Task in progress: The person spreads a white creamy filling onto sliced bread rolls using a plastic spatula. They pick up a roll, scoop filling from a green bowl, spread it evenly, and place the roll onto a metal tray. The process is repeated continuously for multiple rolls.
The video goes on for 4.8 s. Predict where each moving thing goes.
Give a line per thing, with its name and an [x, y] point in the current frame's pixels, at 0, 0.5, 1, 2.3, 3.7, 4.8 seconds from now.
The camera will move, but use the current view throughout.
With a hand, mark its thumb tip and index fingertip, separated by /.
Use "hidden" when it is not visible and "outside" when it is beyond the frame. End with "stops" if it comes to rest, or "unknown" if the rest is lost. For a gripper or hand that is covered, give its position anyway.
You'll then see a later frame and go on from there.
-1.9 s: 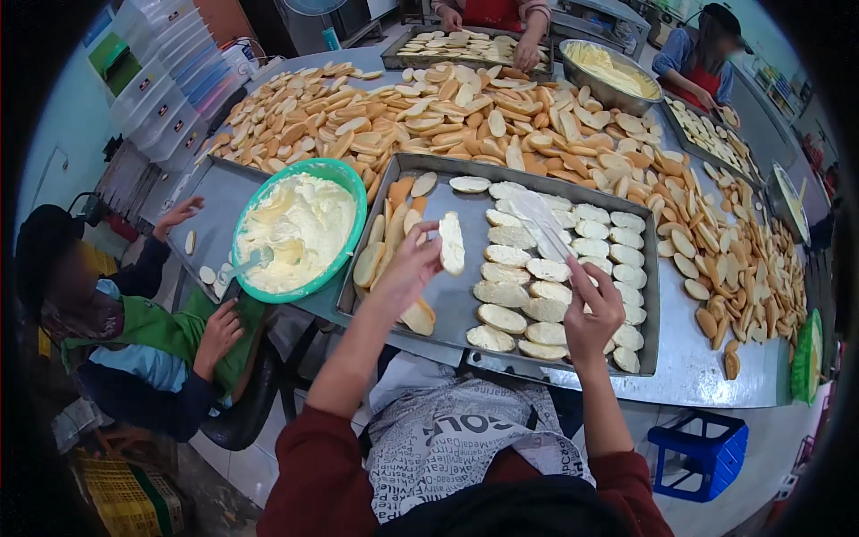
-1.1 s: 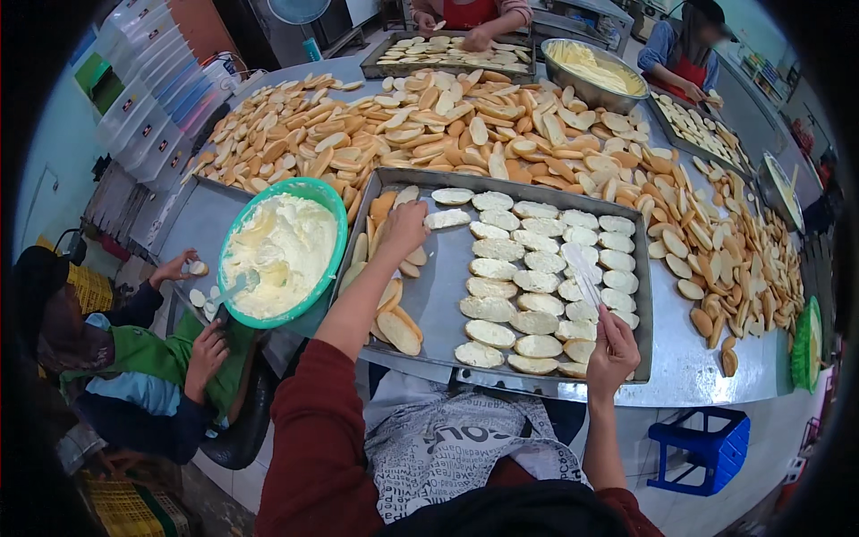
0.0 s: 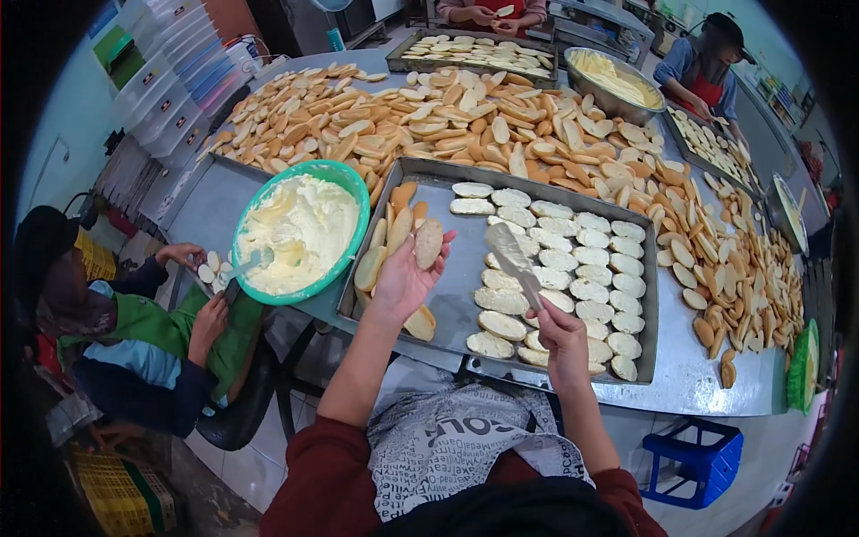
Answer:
clear plastic spatula: [515, 266] [490, 269] [482, 275] [477, 293] [477, 247] [467, 261]
small bread roll slice: [428, 243] [439, 267] [450, 274] [439, 264] [455, 273] [454, 259]
left hand: [414, 232]/[437, 225] [422, 257]/[447, 250] [429, 269]/[453, 256] [424, 279]/[434, 246] [429, 279]/[443, 260] [469, 276]/[440, 269]
right hand: [540, 313]/[536, 295] [520, 316]/[516, 297] [510, 318]/[509, 297] [542, 344]/[520, 314] [546, 285]/[521, 265] [519, 303]/[494, 277]

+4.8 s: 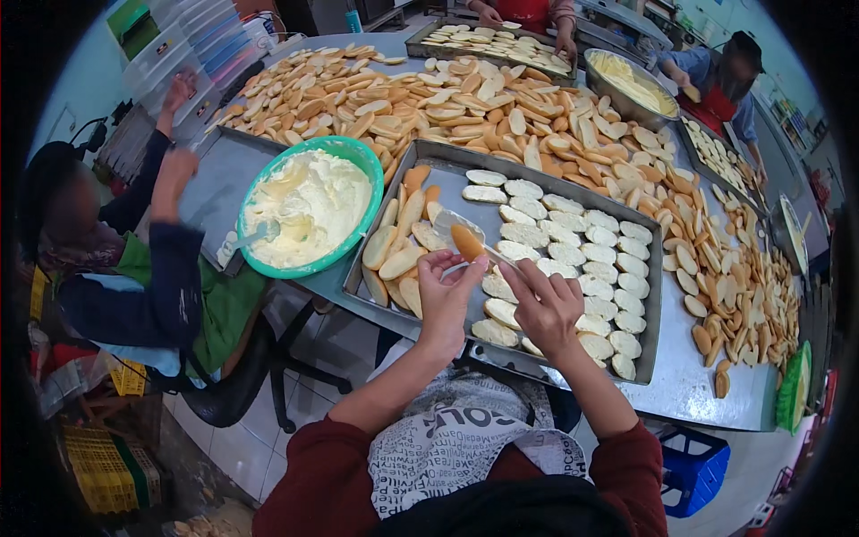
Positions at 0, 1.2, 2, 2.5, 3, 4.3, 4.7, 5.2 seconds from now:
clear plastic spatula: [481, 246] [483, 247] [489, 245] [501, 237] [499, 241] [493, 241] [481, 287] [515, 294]
small bread roll slice: [467, 243] [465, 265] [458, 269] [455, 266] [449, 269] [448, 268] [426, 248] [437, 246]
left hand: [482, 260]/[452, 252] [446, 264]/[456, 247] [435, 264]/[464, 250] [435, 273]/[460, 256] [432, 277]/[456, 251] [434, 281]/[449, 248] [422, 265]/[422, 229] [435, 253]/[434, 223]
right hand: [528, 292]/[507, 263] [543, 286]/[522, 265] [547, 285]/[529, 263] [558, 284]/[538, 259] [556, 286]/[543, 263] [569, 275]/[539, 255] [552, 325]/[529, 302] [569, 337]/[554, 313]

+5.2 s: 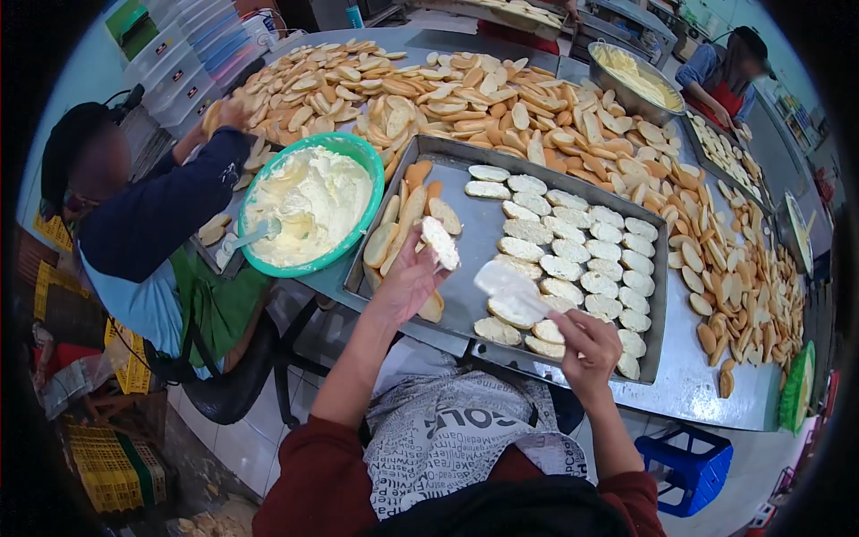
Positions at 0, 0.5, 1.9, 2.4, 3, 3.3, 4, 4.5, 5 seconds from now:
clear plastic spatula: [518, 293] [587, 281] [473, 189] [331, 213] [334, 229] [337, 207] [433, 222] [452, 268] [465, 291]
small bread roll slice: [439, 243] [475, 205] hidden hidden hidden hidden [481, 202] stops
oval bread roll slice: [446, 215] hidden [445, 220] [438, 276] [408, 274] [392, 267] [379, 255] [409, 246] [411, 247]
left hand: [437, 251]/[436, 220] [482, 216]/[472, 194] [447, 228]/[448, 212] [450, 275]/[445, 266] [410, 265]/[426, 260] [384, 259]/[407, 248] [370, 255]/[394, 241] [395, 245]/[424, 231] [403, 253]/[406, 222]
right hand: [573, 337]/[558, 313] [614, 334]/[616, 317] [527, 231]/[518, 210] [360, 200]/[350, 200] [364, 208]/[361, 210] [378, 192]/[374, 194] [481, 250]/[470, 235] [509, 308]/[492, 289] [542, 326]/[514, 303]

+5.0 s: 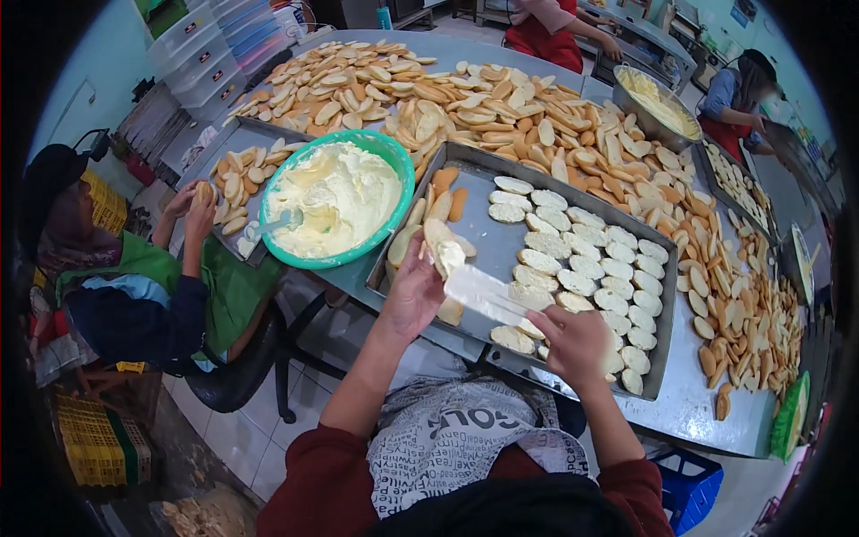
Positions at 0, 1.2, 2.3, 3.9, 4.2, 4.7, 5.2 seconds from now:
clear plastic spatula: [489, 297] [490, 295] [490, 289] [502, 291] [547, 297] [596, 312] [590, 311]
oval bread roll slice: [444, 250] [432, 241] [428, 241] [454, 240] [478, 233] [508, 229] [510, 227]
left hand: [433, 255]/[436, 226] [428, 249]/[412, 217] [419, 243]/[410, 217] [441, 246]/[431, 217] [460, 233]/[454, 212] [489, 237]/[483, 212] [489, 237]/[489, 206]
right hand: [558, 336]/[536, 311] [561, 334]/[541, 309] [557, 334]/[537, 308] [562, 337]/[548, 314] [585, 348]/[581, 327] [613, 357]/[617, 343] [608, 355]/[611, 341]

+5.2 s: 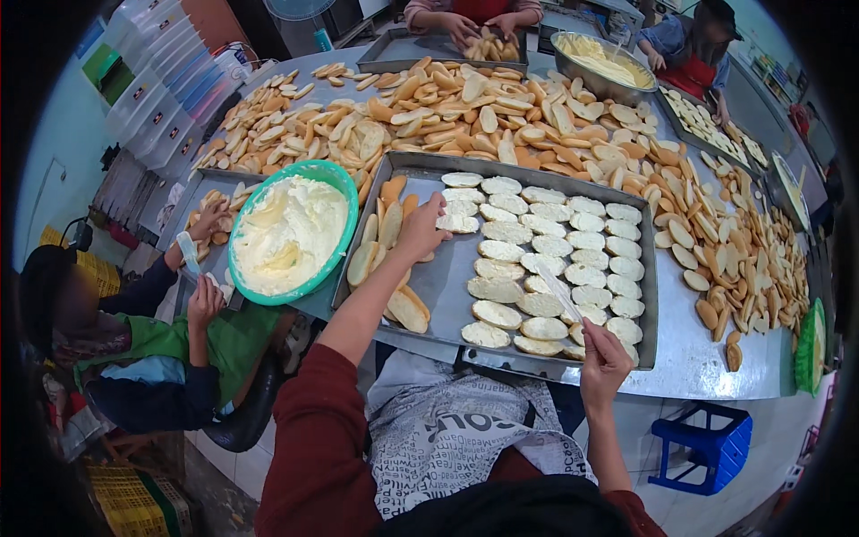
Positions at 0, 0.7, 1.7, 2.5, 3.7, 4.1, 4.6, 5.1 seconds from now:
clear plastic spatula: [560, 291] [499, 229] [323, 257] [362, 226] [428, 297] [431, 246] [436, 230] [437, 290]
long bread roll slice: hidden hidden [427, 269] [353, 277] [380, 255] [419, 280] [418, 272] [391, 253]
left hand: [450, 236]/[444, 206] [387, 215]/[385, 207] [417, 280]/[422, 261] [344, 284]/[342, 255] [374, 268]/[364, 233] [401, 277]/[395, 240] [401, 275]/[400, 242] [385, 266]/[375, 235]
right hand: [588, 334]/[589, 319] [540, 274]/[537, 253] [340, 229]/[329, 234] [411, 234]/[402, 232] [515, 333]/[481, 308] [511, 291]/[476, 264] [511, 281]/[479, 250] [512, 323]/[485, 306]

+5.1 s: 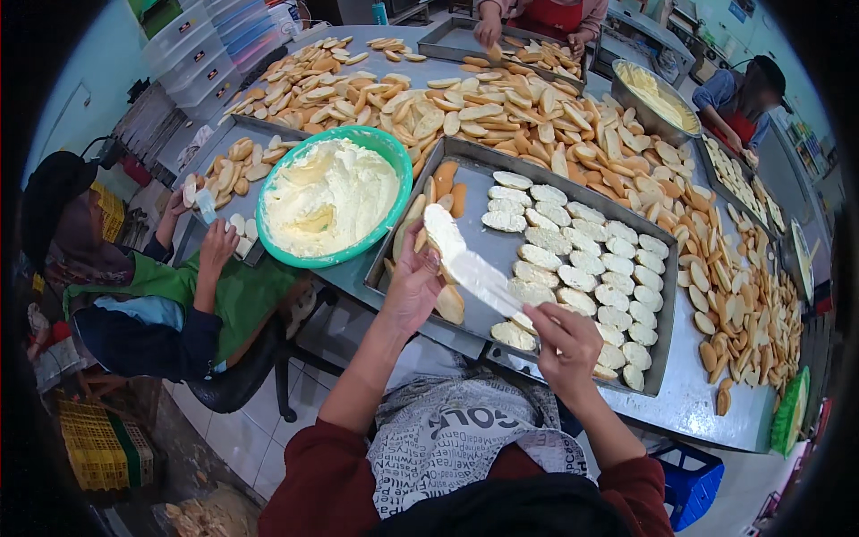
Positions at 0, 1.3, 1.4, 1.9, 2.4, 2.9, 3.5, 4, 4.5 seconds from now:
clear plastic spatula: [486, 283] [583, 285] [583, 285] [544, 250] [381, 175] [360, 222] [411, 196] [476, 253] [509, 275]
long bread roll slice: [444, 238] [497, 238] stops
oval bread roll slice: hidden hidden hidden hidden [455, 290] [431, 298] [415, 275] [463, 262] [443, 244]
left hand: [438, 250]/[428, 216] [490, 243]/[483, 214] [479, 238]/[469, 210] [457, 238]/[453, 215] [443, 274]/[461, 270] [411, 286]/[436, 282] [394, 270]/[416, 258] [438, 249]/[457, 238] [419, 238]/[441, 229]
right hand: [550, 328]/[533, 307] [603, 335]/[607, 319] [602, 335]/[606, 318] [565, 288]/[564, 267] [422, 177]/[410, 171] [386, 204]/[385, 206] [463, 212]/[453, 214] [516, 300]/[511, 281] [564, 324]/[552, 299]

